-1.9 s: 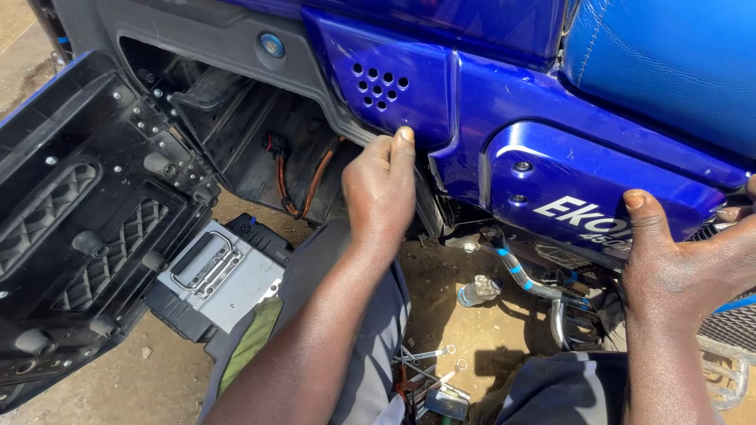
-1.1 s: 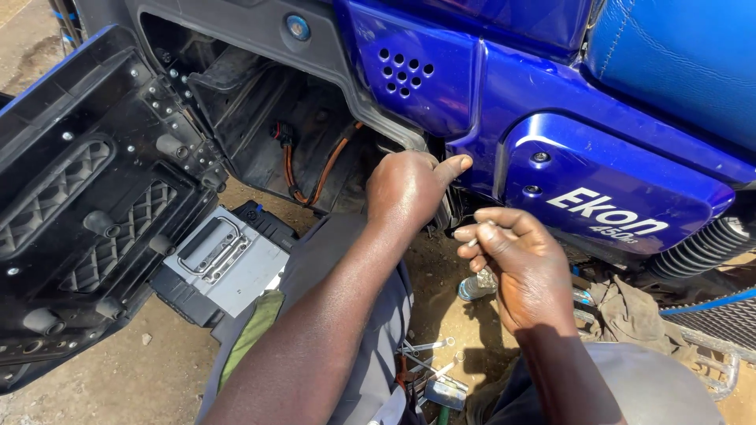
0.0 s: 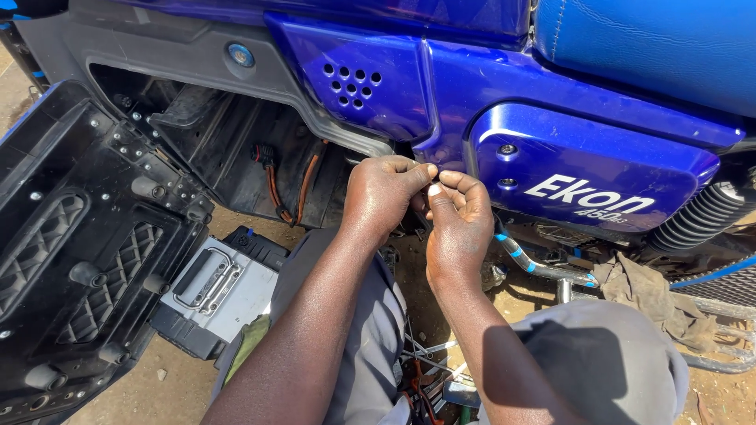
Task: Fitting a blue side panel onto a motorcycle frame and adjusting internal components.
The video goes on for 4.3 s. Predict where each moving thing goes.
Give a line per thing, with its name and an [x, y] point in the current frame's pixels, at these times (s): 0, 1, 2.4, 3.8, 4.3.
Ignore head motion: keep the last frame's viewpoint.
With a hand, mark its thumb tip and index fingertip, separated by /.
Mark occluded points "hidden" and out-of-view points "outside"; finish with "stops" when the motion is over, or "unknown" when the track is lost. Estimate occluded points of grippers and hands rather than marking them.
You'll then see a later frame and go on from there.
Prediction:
left hand: [436, 166]/[431, 180] [435, 165]/[430, 174] [420, 188]/[418, 180] [435, 183]/[437, 203] [421, 192]/[438, 199]
right hand: [435, 186]/[443, 176] [444, 187]/[446, 193] [441, 187]/[441, 209] stops

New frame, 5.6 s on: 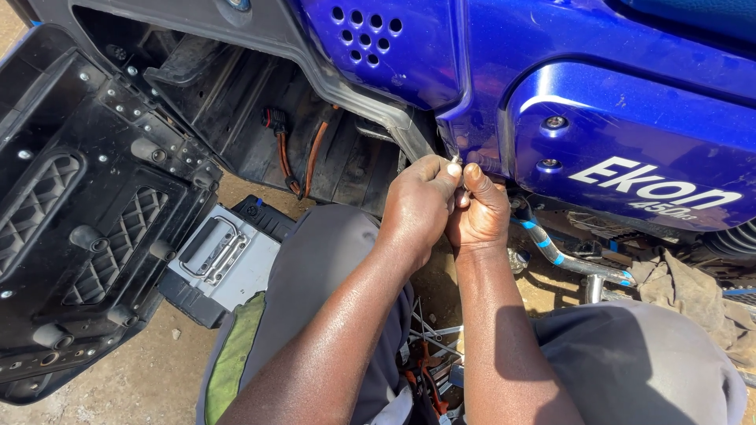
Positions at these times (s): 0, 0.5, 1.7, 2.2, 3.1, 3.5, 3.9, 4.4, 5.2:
left hand: [449, 170]/[458, 184] [456, 174]/[448, 186] [458, 167]/[457, 176] [456, 168]/[450, 172] [452, 165]/[453, 168] [456, 164]/[445, 175] [455, 162]/[450, 177] stops

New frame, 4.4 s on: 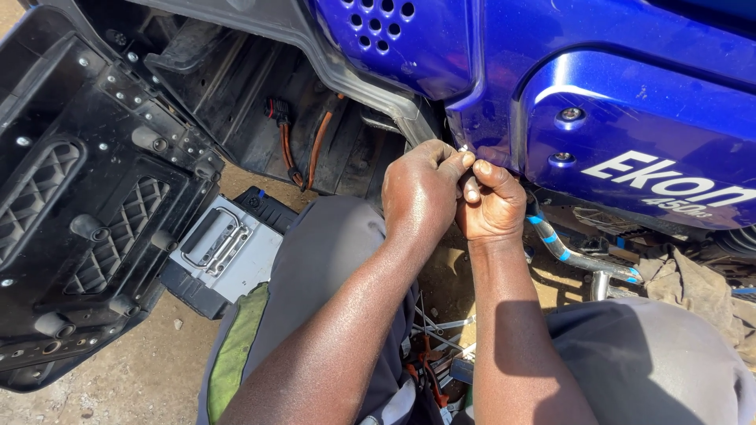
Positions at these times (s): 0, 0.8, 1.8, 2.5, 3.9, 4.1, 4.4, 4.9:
left hand: [465, 154]/[462, 171] [463, 161]/[462, 170] [475, 165]/[453, 186] [467, 164]/[455, 162] [468, 160]/[461, 171] stops
right hand: [478, 168]/[476, 175] [473, 168]/[477, 173] [465, 243]/[461, 244] [488, 180]/[495, 184] [467, 215]/[471, 207] [471, 221]/[474, 210] [467, 227]/[471, 216] [461, 229]/[468, 227]

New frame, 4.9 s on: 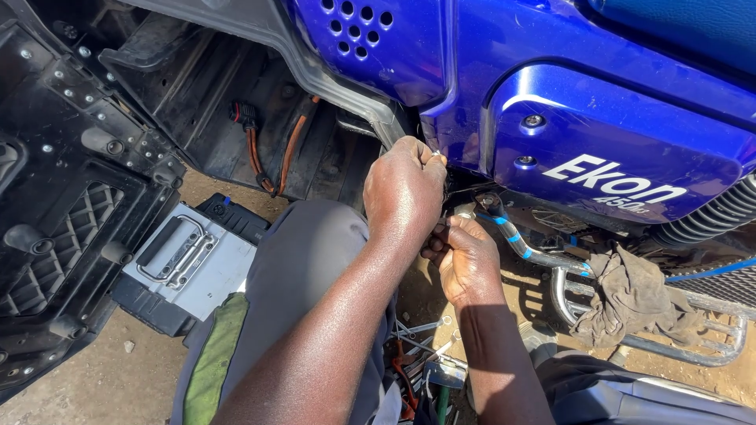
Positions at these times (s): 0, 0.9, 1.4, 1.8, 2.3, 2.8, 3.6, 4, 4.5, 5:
right hand: [435, 228]/[441, 226] [456, 215]/[466, 213] [457, 204]/[455, 196] [459, 214]/[451, 213] [470, 206]/[455, 207] [486, 191]/[465, 192] [481, 195]/[463, 194] [479, 198]/[462, 197] [479, 197]/[462, 195] [471, 197]/[455, 192]

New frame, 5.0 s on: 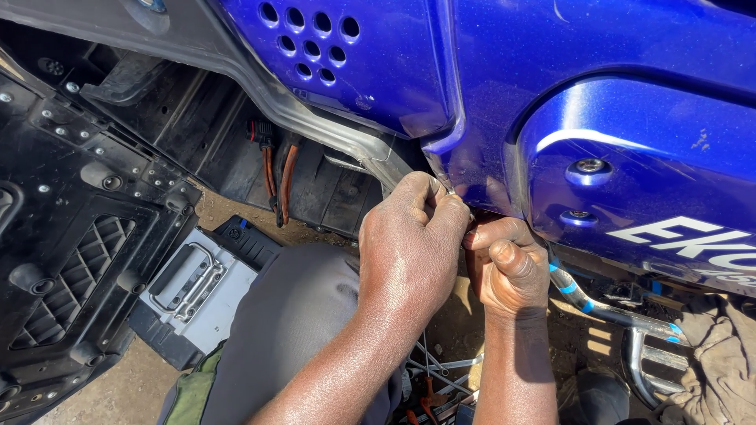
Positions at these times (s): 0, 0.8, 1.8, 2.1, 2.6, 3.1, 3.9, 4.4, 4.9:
right hand: [496, 249]/[475, 238] [499, 252]/[474, 244] [501, 253]/[472, 248] [502, 251]/[479, 243] [502, 249]/[479, 246] [494, 269]/[488, 244] [481, 239]/[473, 221] [474, 232]/[462, 211] [473, 239]/[474, 223]

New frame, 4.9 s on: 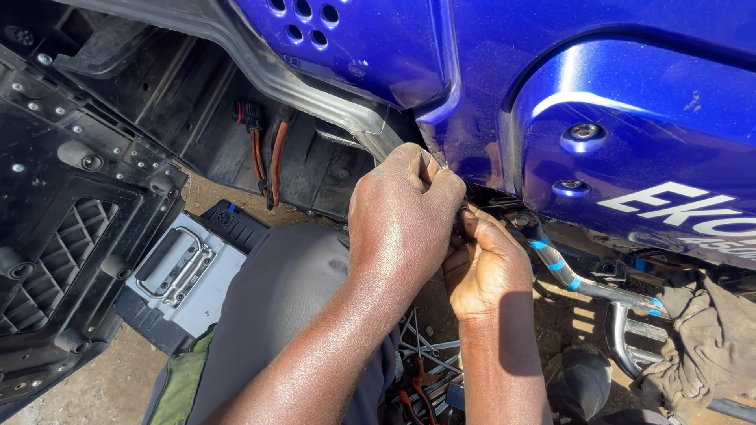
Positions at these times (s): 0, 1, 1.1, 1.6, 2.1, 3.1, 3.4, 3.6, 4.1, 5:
left hand: [441, 183]/[431, 200] [440, 187]/[434, 201] [439, 184]/[431, 198] [441, 186]/[431, 201] [441, 185]/[438, 201] [442, 173]/[447, 205] [439, 183]/[430, 197] [439, 180]/[427, 207] [440, 189]/[457, 200] [446, 189]/[418, 196]
right hand: [464, 219]/[465, 203] [470, 202]/[477, 186] [471, 200]/[473, 220] [473, 198]/[473, 211] [473, 198]/[470, 213] [465, 195]/[457, 203] [465, 194]/[459, 206] [464, 194]/[452, 196] [471, 198]/[457, 210] [464, 201]/[464, 182]

